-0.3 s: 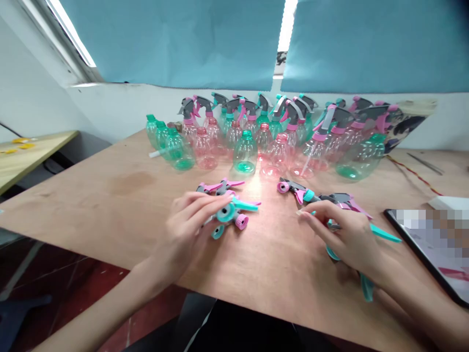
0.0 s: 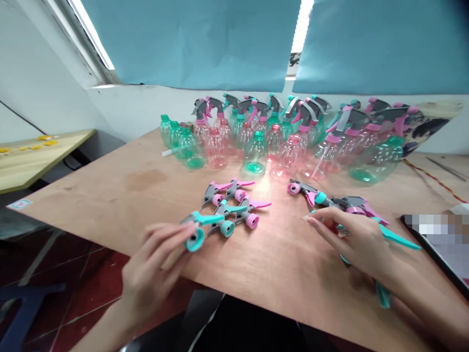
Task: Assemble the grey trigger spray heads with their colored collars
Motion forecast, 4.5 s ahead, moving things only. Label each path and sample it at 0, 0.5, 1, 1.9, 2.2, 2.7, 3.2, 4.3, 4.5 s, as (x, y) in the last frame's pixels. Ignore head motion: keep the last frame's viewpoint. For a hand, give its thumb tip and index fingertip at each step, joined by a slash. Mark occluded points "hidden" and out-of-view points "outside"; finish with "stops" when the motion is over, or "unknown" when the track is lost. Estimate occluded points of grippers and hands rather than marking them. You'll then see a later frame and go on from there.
grey spray head with turquoise collar: (196, 229) (230, 222) (223, 214) stops
grey spray head with muted teal collar: (372, 282) (372, 282) (372, 282) (377, 259) (377, 259) (361, 271) (301, 233) (296, 221) (294, 221)
left hand: (188, 246)/(200, 230) (232, 240)/(239, 222) unknown
right hand: (313, 222)/(313, 225) (306, 219)/(308, 222) (387, 246)/(380, 237) (367, 264)/(358, 251) (373, 276)/(374, 247) (374, 283)/(358, 274) (314, 219)/(317, 212) (295, 231)/(288, 221) (294, 231)/(288, 221)

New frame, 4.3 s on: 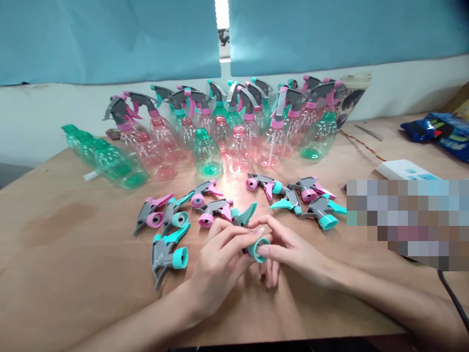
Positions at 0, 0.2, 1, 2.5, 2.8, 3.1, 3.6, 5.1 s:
grey spray head with muted teal collar: (251, 237) (249, 236) (256, 240) (245, 229) (246, 231) (248, 228) (242, 227) (247, 230)
left hand: (252, 247)/(263, 243) (250, 246)/(262, 243) (254, 247)/(265, 247) (250, 243)/(254, 230) (252, 243)/(257, 231) (250, 243)/(260, 226) (248, 240)/(253, 223) (246, 243)/(258, 233)
right hand: (252, 249)/(248, 233) (251, 249)/(247, 232) (260, 250)/(246, 225) (258, 229)/(261, 217) (254, 236)/(259, 222) (256, 234)/(262, 221) (261, 239)/(250, 231) (259, 248)/(253, 240)

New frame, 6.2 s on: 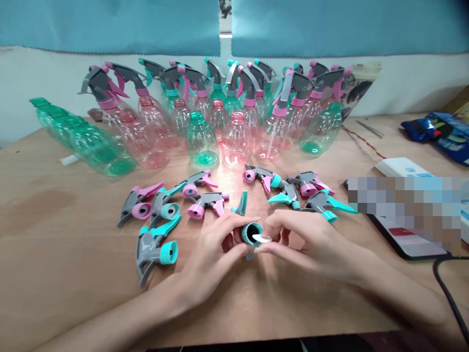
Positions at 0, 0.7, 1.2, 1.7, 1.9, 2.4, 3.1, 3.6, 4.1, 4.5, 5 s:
grey spray head with muted teal collar: (247, 226) (245, 225) (244, 226) (246, 227) (245, 226) (245, 227) (246, 230) (247, 236) (168, 213) (170, 222) (174, 233)
white ring gasket: (262, 239) (266, 215) (257, 236) (254, 236) (253, 235) (251, 239) (254, 239) (256, 247) (179, 216) hidden hidden
left hand: (246, 245)/(260, 225) (245, 242)/(256, 226) (243, 244)/(256, 228) (244, 246)/(260, 231) (242, 245)/(258, 228) (240, 241)/(257, 226) (244, 244)/(261, 227) (248, 253)/(263, 229) (178, 227)/(184, 208) (248, 222)/(251, 211) (296, 189)/(277, 185)
right hand: (264, 248)/(268, 245) (269, 221)/(261, 226) (261, 232)/(277, 254) (261, 231)/(286, 240) (269, 237)/(266, 238) (268, 237)/(259, 240) (268, 239)/(262, 243) (261, 250)/(256, 247) (275, 218)/(272, 213) (352, 162)/(323, 169) (356, 151)/(330, 161)

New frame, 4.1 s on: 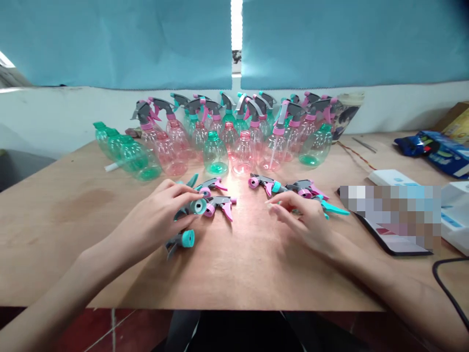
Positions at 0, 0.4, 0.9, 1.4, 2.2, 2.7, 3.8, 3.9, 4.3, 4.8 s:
grey spray head with muted teal collar: (193, 202) (194, 209) (197, 218) stops
grey spray head with turquoise collar: (285, 196) (285, 196) (287, 197) (271, 227) (260, 238) (257, 213) (252, 212) (252, 214) (257, 216) (259, 223)
grey spray head with pink collar: (262, 183) (262, 183) (262, 183) (262, 183) (283, 199) (274, 197) stops
left hand: (199, 214)/(203, 201) (252, 211)/(254, 205) (294, 192)/(279, 189) (268, 216)/(257, 221) (263, 254)/(271, 244) (255, 227)/(264, 217) (250, 225)/(259, 212) (249, 225)/(260, 212) (251, 228)/(264, 217) (257, 233)/(267, 226)
right hand: (273, 209)/(271, 207) (325, 166)/(308, 172) (329, 158)/(315, 167) (286, 186)/(292, 181) (278, 193)/(276, 180) (284, 190)/(284, 189) (266, 223)/(257, 216) (264, 224)/(256, 217) (264, 228)/(262, 223) (265, 227)/(268, 232)

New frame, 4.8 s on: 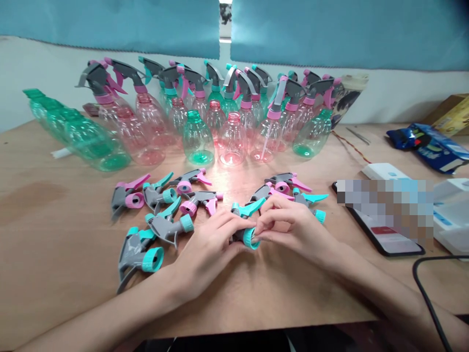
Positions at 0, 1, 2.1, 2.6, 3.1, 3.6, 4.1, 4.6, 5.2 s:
grey spray head with turquoise collar: (247, 228) (248, 225) (251, 228) (247, 228) (245, 227) (248, 227) (249, 226) (226, 241) (162, 205)
white ring gasket: hidden (257, 217) (259, 236) (255, 235) (253, 236) (256, 235) (255, 232) (236, 249) hidden
left hand: (245, 240)/(257, 232) (251, 242)/(258, 227) (253, 248)/(261, 229) (246, 245)/(258, 224) (244, 244)/(257, 228) (247, 243)/(261, 226) (246, 242)/(260, 225) (230, 258)/(242, 236) (174, 217)/(178, 205)
right hand: (255, 234)/(258, 240) (268, 220)/(261, 219) (271, 234)/(265, 207) (268, 241)/(258, 208) (265, 241)/(255, 201) (267, 238)/(257, 208) (262, 233)/(253, 214) (265, 243)/(262, 241) (332, 247)/(323, 244)

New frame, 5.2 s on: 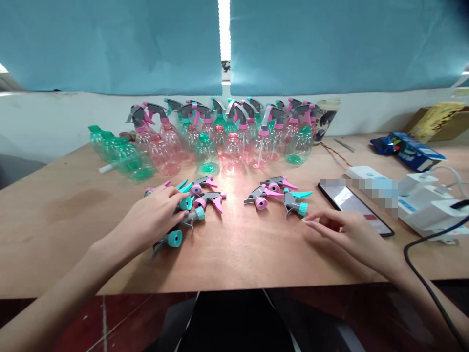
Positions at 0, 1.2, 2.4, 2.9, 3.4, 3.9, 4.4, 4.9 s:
grey spray head with turquoise collar: (295, 202) (258, 198) (240, 215) (246, 222) (236, 213) (234, 210) (235, 210) (238, 212)
white ring gasket: hidden (263, 203) (242, 223) (248, 227) (252, 212) (256, 227) (258, 235) (242, 203)
left hand: (192, 205)/(193, 199) (262, 212)/(267, 200) (240, 227)/(244, 219) (242, 233)/(249, 230) (234, 224)/(241, 212) (234, 218)/(238, 208) (234, 220)/(239, 209) (240, 224)/(243, 212)
right hand: (308, 224)/(305, 226) (282, 199)/(279, 202) (244, 225)/(241, 224) (251, 226)/(251, 231) (257, 208)/(257, 213) (256, 234)/(264, 223) (256, 240)/(259, 234) (253, 205)/(244, 207)

